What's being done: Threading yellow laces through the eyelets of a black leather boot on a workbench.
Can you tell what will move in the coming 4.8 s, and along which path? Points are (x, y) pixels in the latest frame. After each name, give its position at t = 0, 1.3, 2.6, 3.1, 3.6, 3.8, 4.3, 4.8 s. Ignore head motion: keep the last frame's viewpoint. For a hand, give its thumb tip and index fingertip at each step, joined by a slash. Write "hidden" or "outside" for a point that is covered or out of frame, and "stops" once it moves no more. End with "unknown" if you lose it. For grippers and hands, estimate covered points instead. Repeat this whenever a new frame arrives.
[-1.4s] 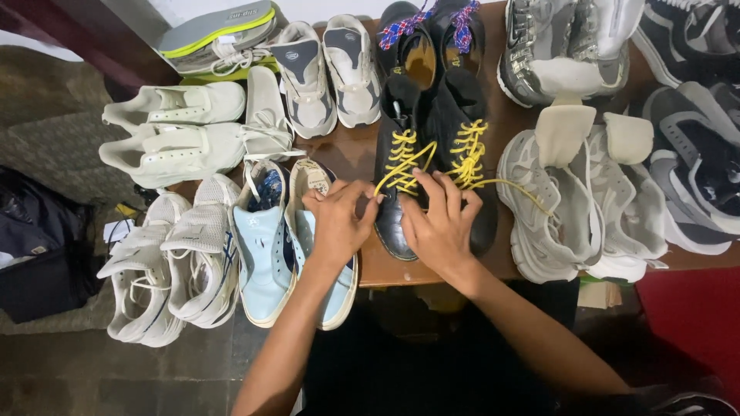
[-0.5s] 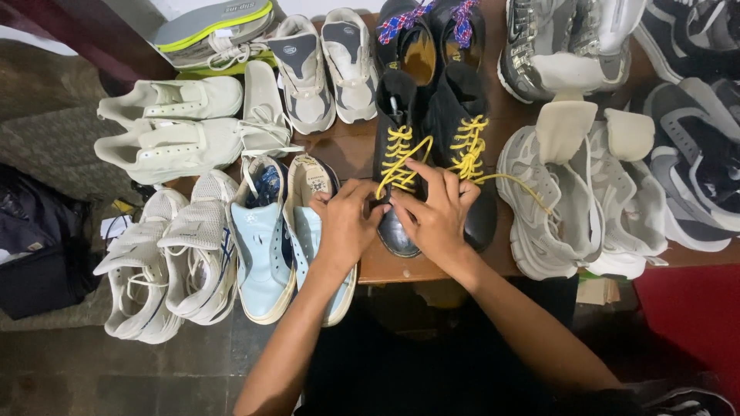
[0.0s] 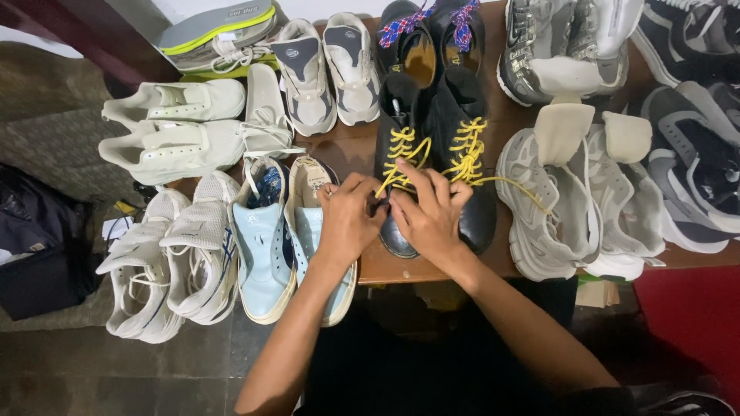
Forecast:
yellow boot lace: (401, 162) (406, 184) (399, 166) (399, 179) (404, 167) (405, 164) stops
left hand: (383, 208)/(379, 197) (424, 230)/(427, 224) (385, 197)/(410, 188) (264, 175)/(255, 155) (400, 192)/(395, 194) stops
right hand: (396, 191)/(397, 197) (520, 231)/(513, 239) (446, 195)/(420, 203) (531, 203)/(504, 205) (422, 202)/(422, 197) (421, 200)/(421, 196) (418, 205)/(421, 210) (416, 199)/(421, 204)

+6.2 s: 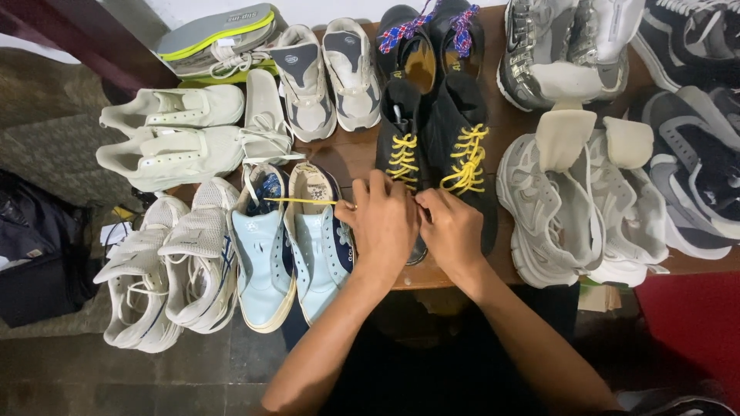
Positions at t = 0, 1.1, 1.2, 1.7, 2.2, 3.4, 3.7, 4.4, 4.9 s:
yellow boot lace: (405, 165) (400, 181) (402, 178) (403, 182) (403, 177) (401, 176) (401, 176) (398, 193) (402, 180)
left hand: (408, 194)/(402, 202) (402, 237)/(398, 246) (415, 253)/(411, 261) (395, 206)/(391, 197) (393, 198)/(390, 198) (385, 199)/(392, 197) (378, 195)/(382, 196) (388, 183)/(392, 170) (382, 164)/(394, 173)
right hand: (420, 211)/(420, 202) (457, 202)/(453, 174) (401, 245)/(396, 217) (451, 215)/(444, 202) (413, 212)/(409, 212) (407, 205)/(402, 205) (400, 204)/(401, 199) (394, 152)/(387, 166) (424, 194)/(418, 180)

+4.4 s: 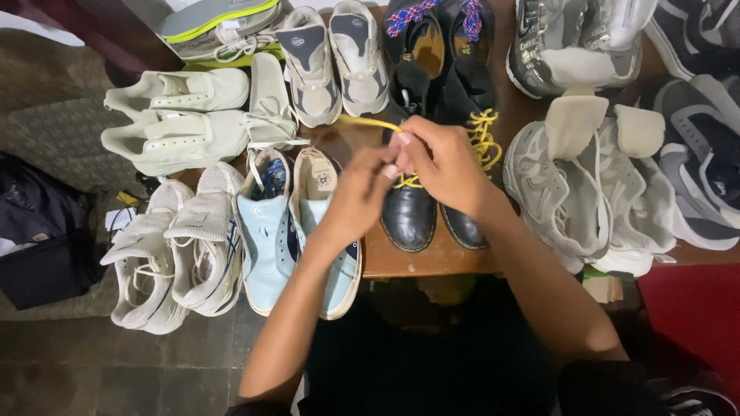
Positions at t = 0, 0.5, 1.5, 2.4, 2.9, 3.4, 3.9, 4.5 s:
yellow boot lace: (405, 177) (408, 164) (409, 164) (412, 151) (411, 148) (407, 153) (407, 144) (409, 162)
left hand: (394, 166)/(399, 154) (388, 146)/(401, 156) (326, 178)/(348, 184) (406, 172)/(403, 178) (403, 176)/(406, 173) (402, 176)/(403, 177) (409, 169)/(407, 172) (362, 155)/(377, 132)
right hand: (401, 135)/(394, 149) (430, 178)/(424, 165) (514, 171)/(505, 165) (426, 186)/(427, 189) (420, 183)/(426, 190) (411, 181)/(422, 179) (421, 179)/(423, 173) (461, 120)/(450, 129)

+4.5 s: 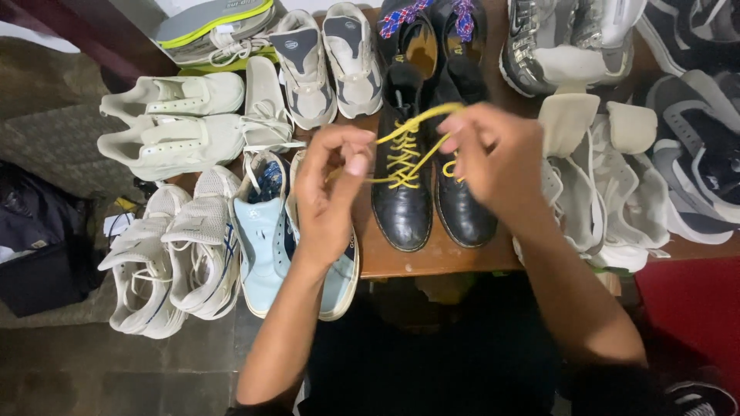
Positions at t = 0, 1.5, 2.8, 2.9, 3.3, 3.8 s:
left hand: (357, 154)/(372, 131) (391, 172)/(389, 174) (373, 153)/(366, 156) (387, 163)/(376, 162) (385, 153)/(385, 155) (394, 154)/(403, 140)
right hand: (456, 118)/(445, 128) (410, 181)/(408, 182) (398, 182)/(401, 181) (397, 180)/(400, 181) (393, 178)/(401, 170) (395, 131)/(402, 155)

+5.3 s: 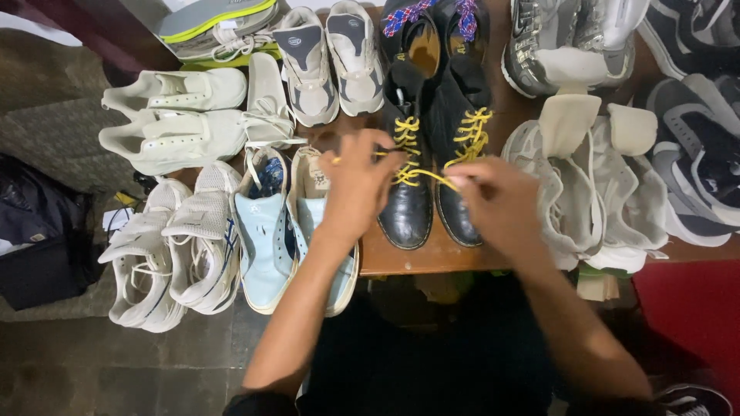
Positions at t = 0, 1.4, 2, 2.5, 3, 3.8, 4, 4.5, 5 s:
yellow boot lace: (407, 159) (404, 143) (403, 140) (405, 141) (405, 141) (405, 143) (404, 152) (402, 162) (407, 158)
left hand: (385, 161)/(392, 152) (393, 169)/(399, 166) (404, 173)/(404, 162) (407, 179)/(407, 163) (396, 177)/(403, 159) (399, 171)/(407, 161) (378, 168)/(395, 154) (333, 180)/(346, 172) (376, 173)/(390, 167)
right hand: (456, 174)/(449, 167) (412, 169)/(415, 165) (410, 169)/(412, 165) (413, 167)/(423, 156) (411, 165)/(423, 150) (413, 165)/(416, 152) (416, 157)/(413, 151) (538, 13)/outside (442, 179)/(428, 190)

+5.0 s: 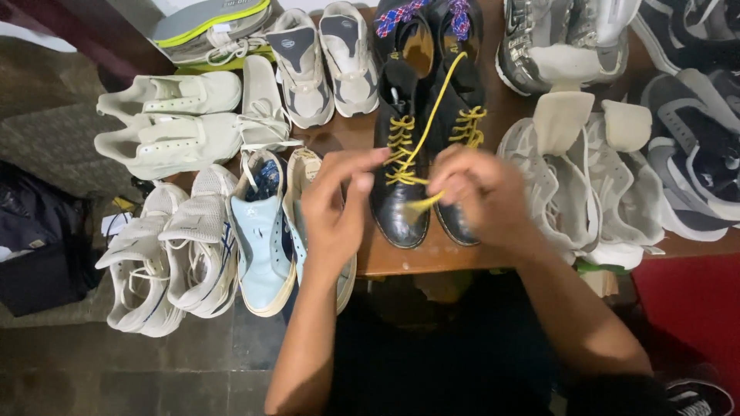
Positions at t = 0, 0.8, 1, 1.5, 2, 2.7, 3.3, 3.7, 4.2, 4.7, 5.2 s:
left hand: (372, 174)/(386, 168) (388, 161)/(388, 160) (385, 160)/(386, 162) (384, 160)/(383, 161) (382, 160)/(382, 161) (382, 159)/(382, 157) (344, 141)/(355, 127) (385, 133)/(400, 132) (305, 114)/(300, 99) (391, 153)/(403, 149) (406, 139)/(405, 154)
right hand: (438, 179)/(425, 190) (413, 170)/(413, 166) (409, 172)/(408, 172) (409, 169)/(406, 181) (408, 173)/(403, 180) (398, 170)/(398, 177) (403, 145)/(392, 159) (434, 104)/(421, 113) (426, 130)/(424, 136) (565, 114)/(544, 129) (425, 165)/(428, 164)

